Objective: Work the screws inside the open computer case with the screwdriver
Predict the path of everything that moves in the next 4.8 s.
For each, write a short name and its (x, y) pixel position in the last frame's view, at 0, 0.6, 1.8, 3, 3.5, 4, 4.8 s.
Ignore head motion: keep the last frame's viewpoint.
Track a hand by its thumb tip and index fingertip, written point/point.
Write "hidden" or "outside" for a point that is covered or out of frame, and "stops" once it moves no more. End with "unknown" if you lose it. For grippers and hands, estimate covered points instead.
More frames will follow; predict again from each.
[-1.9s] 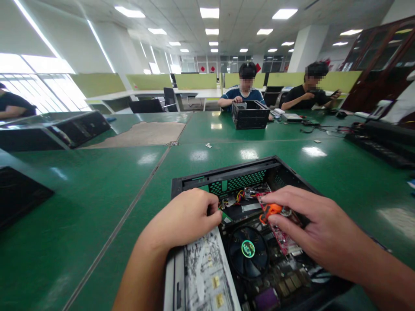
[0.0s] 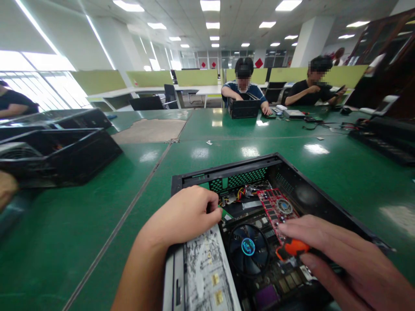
orange and black screwdriver: (291, 249) (261, 268) (259, 277) (233, 218) (233, 218) (235, 218) (300, 241)
right hand: (308, 264)/(288, 235) (283, 271)/(261, 259) (272, 290)/(258, 277) (243, 219)/(219, 212) (243, 220)/(219, 213) (244, 223)/(225, 215) (315, 254)/(295, 224)

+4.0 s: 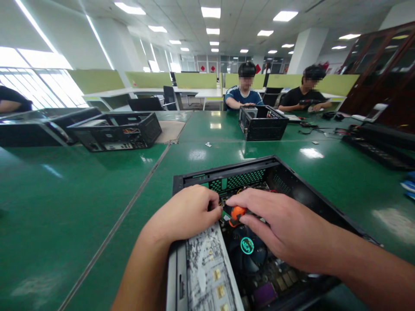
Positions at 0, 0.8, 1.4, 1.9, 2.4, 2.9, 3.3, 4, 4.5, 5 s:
orange and black screwdriver: (237, 214) (297, 237) (293, 240) (292, 244) (294, 241) (288, 258) (257, 262) (255, 258) (258, 239) (239, 210)
right hand: (246, 218)/(228, 212) (311, 249)/(293, 221) (306, 252)/(288, 226) (302, 253)/(287, 232) (309, 254)/(291, 228) (303, 263)/(287, 242) (274, 266)/(259, 257) (276, 263)/(250, 250) (270, 244)/(250, 235) (246, 214)/(228, 205)

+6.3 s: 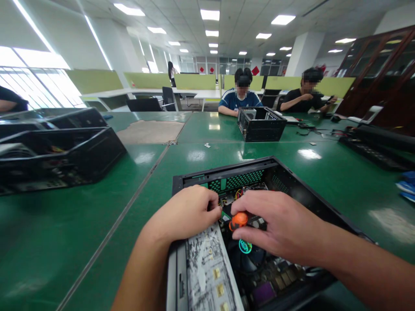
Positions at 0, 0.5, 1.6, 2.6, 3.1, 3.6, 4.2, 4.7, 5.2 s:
orange and black screwdriver: (238, 221) (306, 240) (298, 252) (256, 260) (258, 262) (258, 269) (237, 213) (234, 215) (256, 213)
right hand: (236, 233)/(234, 221) (315, 248)/(299, 221) (307, 259)/(297, 241) (278, 269)/(251, 253) (278, 267)/(253, 252) (269, 275)/(256, 263) (246, 213)/(227, 205) (237, 218)/(225, 210) (269, 216)/(248, 208)

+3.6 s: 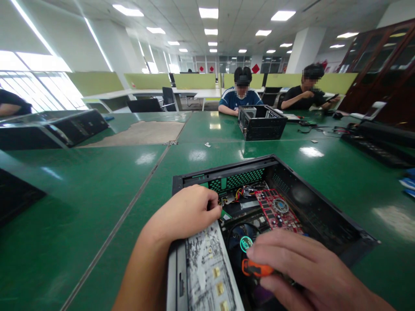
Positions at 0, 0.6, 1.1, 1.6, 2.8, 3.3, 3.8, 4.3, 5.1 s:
orange and black screwdriver: (257, 269) (235, 212) (233, 214) (255, 213) (287, 244) (289, 242) (271, 200) (268, 204) (258, 249)
right hand: (268, 275)/(254, 263) (244, 212)/(226, 205) (236, 218)/(224, 210) (268, 216)/(247, 207) (300, 249)/(283, 233) (307, 252)/(288, 230) (282, 203)/(266, 192) (273, 209)/(262, 200) (278, 253)/(254, 243)

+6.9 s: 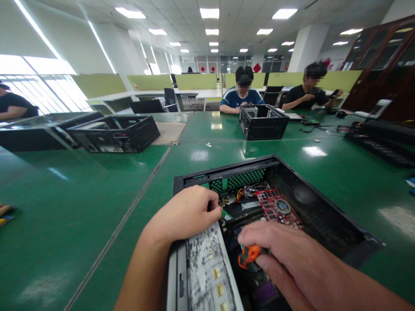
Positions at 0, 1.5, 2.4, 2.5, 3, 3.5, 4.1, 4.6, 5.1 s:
orange and black screwdriver: (250, 255) (294, 239) (293, 246) (293, 244) (250, 214) (236, 211) (236, 210) (239, 216) (242, 246)
right hand: (263, 263)/(241, 253) (306, 247)/(292, 224) (305, 256)/(293, 231) (306, 255)/(291, 228) (261, 220)/(240, 210) (242, 214)/(225, 206) (240, 213)/(229, 206) (249, 223)/(229, 215) (255, 249)/(233, 245)

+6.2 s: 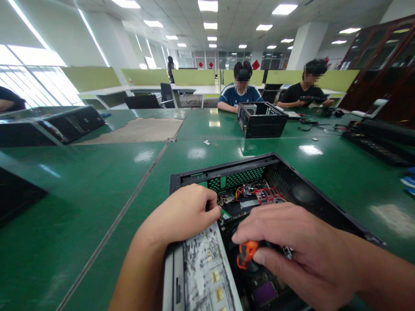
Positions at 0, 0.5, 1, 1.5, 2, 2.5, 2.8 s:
orange and black screwdriver: (246, 253) (245, 253) (243, 249) (275, 200) (273, 202) (300, 231) (296, 240)
right hand: (261, 258)/(236, 255) (261, 257)/(236, 254) (254, 253)/(233, 250) (287, 203)/(270, 192) (281, 206)/(265, 197) (310, 239)/(293, 215) (312, 255)/(294, 225)

